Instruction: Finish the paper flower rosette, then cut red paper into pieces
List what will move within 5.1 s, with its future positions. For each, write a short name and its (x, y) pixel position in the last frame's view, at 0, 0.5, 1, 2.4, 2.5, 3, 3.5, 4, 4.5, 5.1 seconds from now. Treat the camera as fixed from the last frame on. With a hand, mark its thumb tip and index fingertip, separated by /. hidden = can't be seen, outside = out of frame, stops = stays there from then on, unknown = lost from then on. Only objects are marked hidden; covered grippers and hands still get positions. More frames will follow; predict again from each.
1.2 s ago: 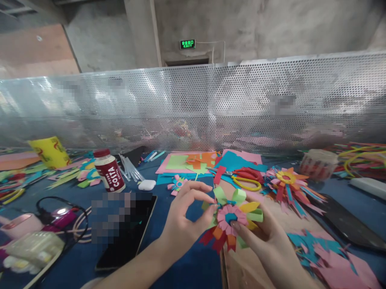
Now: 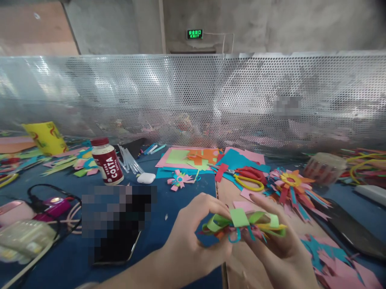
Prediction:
paper rosette with green loops and red tails: (242, 227) (241, 227) (237, 224) (235, 225) (234, 225) (232, 227) (234, 228) (231, 235) (226, 269) (228, 261)
left hand: (229, 234)/(232, 224) (228, 233)/(231, 223) (228, 219)/(227, 218) (219, 196)/(218, 198) (219, 196)/(218, 195) (227, 209)/(218, 197) (216, 192)/(219, 190) (227, 212)/(226, 203) (182, 172)/(181, 171) (205, 178)/(200, 174)
right hand: (245, 228)/(251, 198) (245, 228)/(249, 200) (243, 229)/(249, 200) (241, 221)/(245, 200) (241, 220)/(244, 199) (239, 219)/(240, 200) (243, 221)/(245, 200) (236, 225)/(241, 200) (232, 245)/(225, 215) (233, 243)/(225, 214)

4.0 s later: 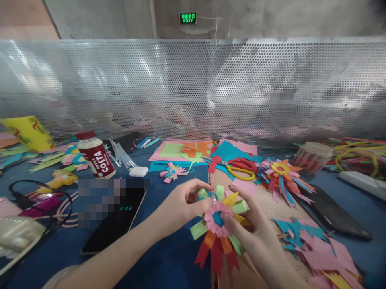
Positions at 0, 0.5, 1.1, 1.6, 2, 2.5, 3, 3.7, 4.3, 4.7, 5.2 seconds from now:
paper rosette with green loops and red tails: (218, 222) (211, 252) (214, 245) (218, 229) (217, 222) hidden hidden (225, 207) stops
small blue paper loop: hidden hidden hidden hidden (194, 173) (193, 179) (199, 185) (208, 197) stops
left hand: (214, 200)/(215, 192) (172, 164)/(172, 163) (198, 169)/(193, 166) (204, 163)/(197, 166) (195, 170)/(194, 169) (191, 175)/(187, 177) (201, 186)/(194, 186) (208, 199)/(204, 206) (208, 200)/(206, 208) (207, 197)/(205, 205) (208, 195)/(206, 204)
right hand: (223, 211)/(230, 189) (217, 230)/(214, 203) (219, 228)/(214, 203) (226, 214)/(222, 195) (225, 210)/(223, 194) unknown

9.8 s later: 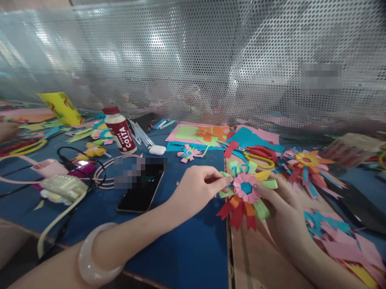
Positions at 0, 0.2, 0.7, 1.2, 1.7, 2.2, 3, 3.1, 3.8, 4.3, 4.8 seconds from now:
small blue paper loop: hidden hidden (233, 179) (233, 183) (231, 180) (226, 178) (225, 184) (225, 184) (224, 187) hidden hidden
left hand: (232, 179)/(230, 188) (232, 180)/(230, 188) (233, 178)/(225, 191) (233, 182)/(225, 188) (231, 181)/(226, 187) (226, 171)/(220, 175) (224, 180)/(219, 184) (224, 180)/(218, 184) (222, 179)/(226, 177) (227, 186)/(218, 189) (224, 184)/(218, 187)

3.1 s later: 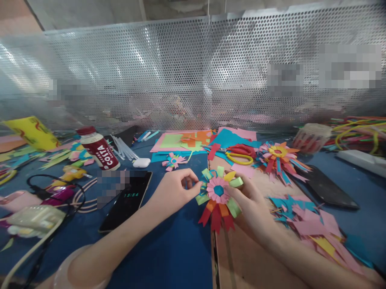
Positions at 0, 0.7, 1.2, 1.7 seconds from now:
left hand: (202, 184)/(197, 188) (200, 183)/(204, 180) (205, 188)/(197, 193) (203, 187)/(198, 191)

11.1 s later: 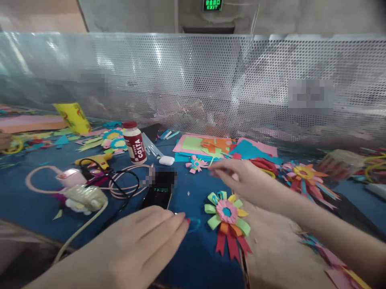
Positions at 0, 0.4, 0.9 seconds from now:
left hand: (151, 264)/(176, 248) (208, 223)/(214, 220) (208, 219)/(211, 218)
right hand: (218, 171)/(208, 172) (231, 221)/(225, 218) (225, 216)/(220, 215)

